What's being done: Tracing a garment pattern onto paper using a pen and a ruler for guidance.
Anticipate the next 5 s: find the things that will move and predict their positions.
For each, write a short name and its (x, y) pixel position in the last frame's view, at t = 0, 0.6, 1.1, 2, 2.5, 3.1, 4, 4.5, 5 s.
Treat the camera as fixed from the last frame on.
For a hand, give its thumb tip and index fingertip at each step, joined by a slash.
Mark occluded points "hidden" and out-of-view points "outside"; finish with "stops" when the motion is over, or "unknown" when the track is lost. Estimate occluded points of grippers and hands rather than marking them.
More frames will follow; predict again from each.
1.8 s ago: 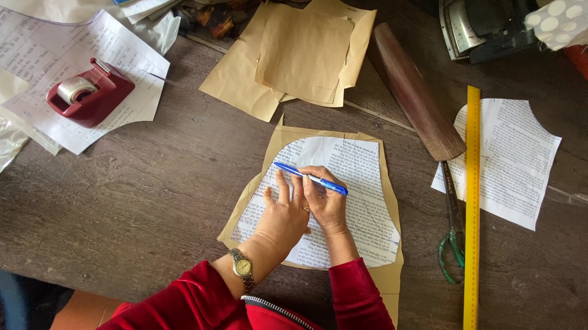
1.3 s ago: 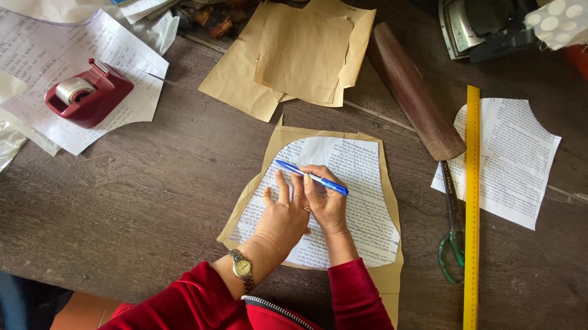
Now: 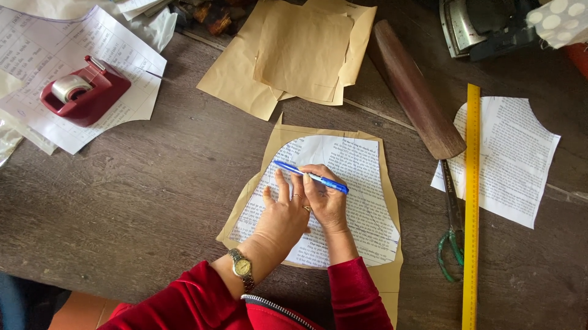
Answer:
blue ballpoint pen: (311, 176) (310, 175) (319, 171) (330, 171) (317, 174) (333, 170) (358, 176) stops
left hand: (307, 235)/(301, 185) (307, 233)/(300, 185) (308, 233)/(302, 185) (304, 239)/(301, 176) (306, 239)/(301, 173) (308, 240)/(307, 170) (309, 238)/(315, 168) stops
right hand: (305, 175)/(299, 172) (305, 174)/(299, 171) (312, 170)/(308, 163) (320, 169)/(318, 162) (310, 171)/(306, 165) (325, 168)/(324, 160) (350, 172)/(352, 164) stops

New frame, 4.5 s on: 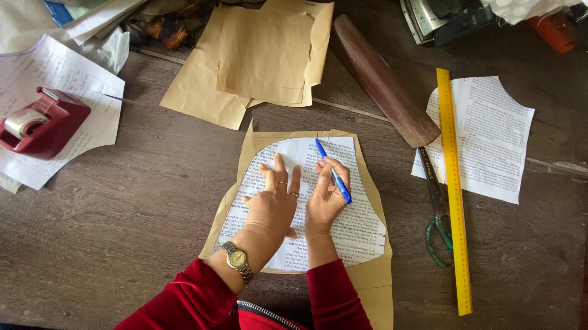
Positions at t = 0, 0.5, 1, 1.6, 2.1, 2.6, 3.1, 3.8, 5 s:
blue ballpoint pen: (334, 171) (335, 170) (332, 170) (327, 170) (316, 169) (330, 170) (334, 171) (323, 168) (322, 161)
right hand: (327, 167)/(327, 159) (327, 166)/(327, 158) (324, 166)/(322, 159) (320, 166)/(317, 160) (311, 165)/(304, 162) (321, 166)/(318, 160) (326, 168)/(325, 160) (316, 165)/(311, 159) (313, 161)/(309, 146)

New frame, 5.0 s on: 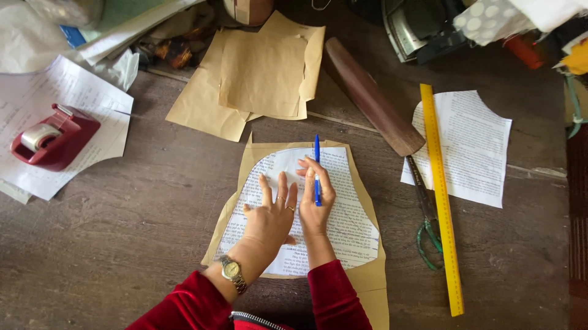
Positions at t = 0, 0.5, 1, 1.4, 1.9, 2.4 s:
blue ballpoint pen: (317, 171) (316, 169) (443, 210) (443, 206) (394, 94) (418, 170)
long dark wooden block: (374, 97) (374, 97) (374, 97) (374, 97) (370, 91) (377, 148)
left hand: (294, 246)/(293, 186) (286, 242)/(295, 195) stops
right hand: (310, 171)/(305, 157) (309, 168)/(303, 159) (438, 206)/(433, 192) (434, 199)/(429, 187) (365, 116)/(384, 88) (383, 184)/(406, 160)

